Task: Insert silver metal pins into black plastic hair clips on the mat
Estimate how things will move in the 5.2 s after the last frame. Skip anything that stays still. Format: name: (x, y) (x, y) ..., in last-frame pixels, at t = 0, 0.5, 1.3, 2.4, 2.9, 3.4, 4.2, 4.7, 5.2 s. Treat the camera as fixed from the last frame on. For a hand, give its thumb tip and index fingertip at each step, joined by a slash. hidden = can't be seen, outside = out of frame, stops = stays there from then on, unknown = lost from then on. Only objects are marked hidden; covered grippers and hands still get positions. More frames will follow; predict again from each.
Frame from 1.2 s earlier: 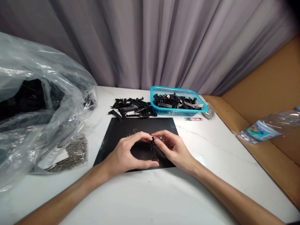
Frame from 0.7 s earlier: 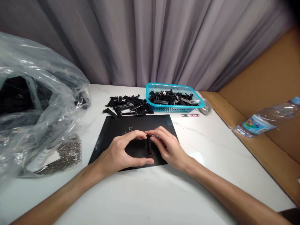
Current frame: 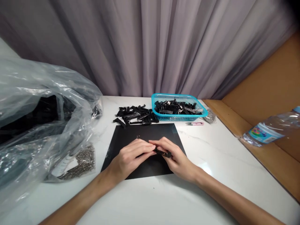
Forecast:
black plastic hair clip: (163, 153) (178, 111) hidden hidden hidden hidden hidden hidden hidden
black plastic hair clip: hidden hidden (124, 127) (127, 126) (132, 129) (145, 138) (147, 142) stops
left hand: (152, 153)/(156, 152) (136, 133)/(139, 130) (124, 132)/(126, 130) (123, 130)/(129, 122) (138, 132)/(140, 120) (150, 145)/(149, 132) (152, 152)/(152, 130) (150, 149)/(150, 127) (152, 150)/(150, 127)
right hand: (161, 149)/(149, 142) (180, 113)/(175, 112) (143, 147)/(139, 139) (148, 149)/(146, 142) (155, 142)/(155, 145) (155, 142)/(153, 139) (153, 145)/(155, 145) (154, 146)/(150, 146) (154, 147)/(155, 147)

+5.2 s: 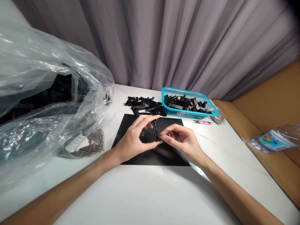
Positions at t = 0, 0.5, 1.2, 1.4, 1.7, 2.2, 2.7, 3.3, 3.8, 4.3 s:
left hand: (159, 140)/(161, 117) (160, 140)/(160, 118) (159, 139)/(158, 118) (158, 139)/(158, 118) (159, 140)/(160, 120) (159, 144)/(163, 120) (154, 138)/(164, 118) (154, 138)/(166, 121) stops
right hand: (163, 137)/(163, 137) (163, 135)/(164, 138) (161, 144)/(162, 137) (161, 143)/(163, 140) (163, 141)/(161, 142) (162, 141)/(163, 140) (162, 143)/(160, 143) (163, 145)/(158, 145) (162, 145)/(160, 145) (167, 145)/(162, 148)

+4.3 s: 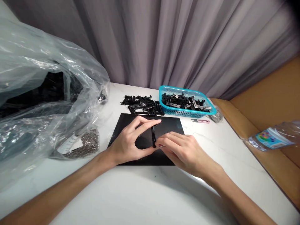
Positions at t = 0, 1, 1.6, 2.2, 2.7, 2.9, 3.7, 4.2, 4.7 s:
thin metal tool: (161, 147) hidden hidden (169, 143) (170, 143) (170, 142) (169, 136) (164, 142) (163, 143)
left hand: (155, 142)/(162, 121) (154, 143)/(159, 121) (152, 142)/(161, 123) (153, 142)/(162, 123) (154, 143)/(160, 122) (158, 146)/(159, 120) (160, 155)/(160, 134) (157, 154)/(156, 134) (158, 154)/(156, 135)
right hand: (164, 145)/(159, 148) (167, 143)/(162, 146) (165, 150)/(158, 148) (158, 147)/(159, 145) (157, 148)/(161, 149) (164, 141)/(161, 143) (171, 130)/(165, 140) (167, 134)/(161, 143) (165, 139)/(158, 147)

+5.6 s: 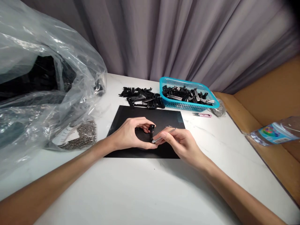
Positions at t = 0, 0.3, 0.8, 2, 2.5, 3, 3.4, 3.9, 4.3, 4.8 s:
black plastic hair clip: (151, 133) (151, 133) (148, 122) (149, 120) (150, 127) (151, 129) (154, 139) stops
thin metal tool: (160, 138) (177, 123) hidden hidden hidden hidden hidden hidden (174, 136) (177, 138)
tiny silver metal pin: hidden hidden hidden hidden (173, 131) (176, 132) (171, 128) (160, 127) hidden hidden
left hand: (156, 147)/(154, 128) (155, 147)/(155, 128) (155, 132)/(152, 116) (156, 130)/(151, 114) (157, 139)/(154, 120) (157, 142)/(155, 122) (156, 154)/(158, 131) (159, 154)/(159, 130) (158, 150)/(160, 127) (158, 151)/(160, 130)
right hand: (161, 133)/(154, 143) (185, 111)/(175, 123) (171, 129)/(165, 125) (177, 129)/(174, 130) (179, 130)/(177, 132) (177, 133)/(177, 134) (173, 128)/(173, 129) (164, 130)/(160, 129) (166, 130)/(163, 123) (165, 132)/(165, 116)

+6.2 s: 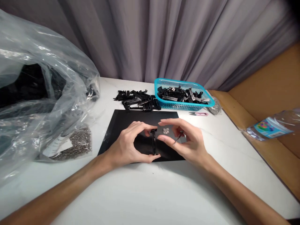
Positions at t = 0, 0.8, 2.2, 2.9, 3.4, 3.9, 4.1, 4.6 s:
black plastic hair clip: (154, 142) (156, 146) (146, 126) (144, 123) (146, 127) (150, 133) (152, 134) (154, 138)
thin metal tool: (177, 140) (167, 145) hidden (159, 145) hidden hidden hidden hidden
left hand: (158, 153)/(157, 130) (158, 155)/(158, 135) (152, 135)/(147, 116) (150, 132)/(143, 114) (153, 137)/(147, 118) (155, 144)/(153, 122) (156, 146)/(154, 124) (157, 150)/(158, 127)
right hand: (162, 137)/(162, 123) (162, 135)/(157, 137) (146, 168)/(139, 156) (156, 152)/(148, 138) (160, 142)/(152, 142) (160, 138)/(161, 138) (164, 135)/(160, 134) (167, 129)/(159, 133)

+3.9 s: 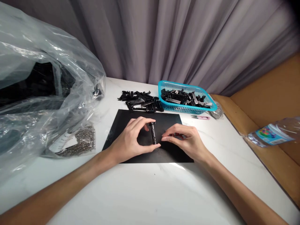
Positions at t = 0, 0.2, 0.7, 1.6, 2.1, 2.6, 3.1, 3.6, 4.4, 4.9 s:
black plastic hair clip: (153, 133) (155, 135) (157, 139) stops
thin metal tool: hidden hidden hidden (167, 145) (165, 142) (169, 138) (169, 139) (166, 142) (175, 140) (166, 145)
left hand: (158, 145)/(156, 123) (159, 147)/(158, 125) (160, 151)/(161, 128) stops
right hand: (163, 139)/(164, 139) (167, 136)/(163, 135) (170, 130)/(162, 134) (165, 130)/(159, 124) (167, 130)/(159, 129) (163, 129)/(161, 132) (164, 130)/(161, 132) (163, 132)/(160, 134) (165, 132)/(160, 130) (165, 136)/(157, 136)

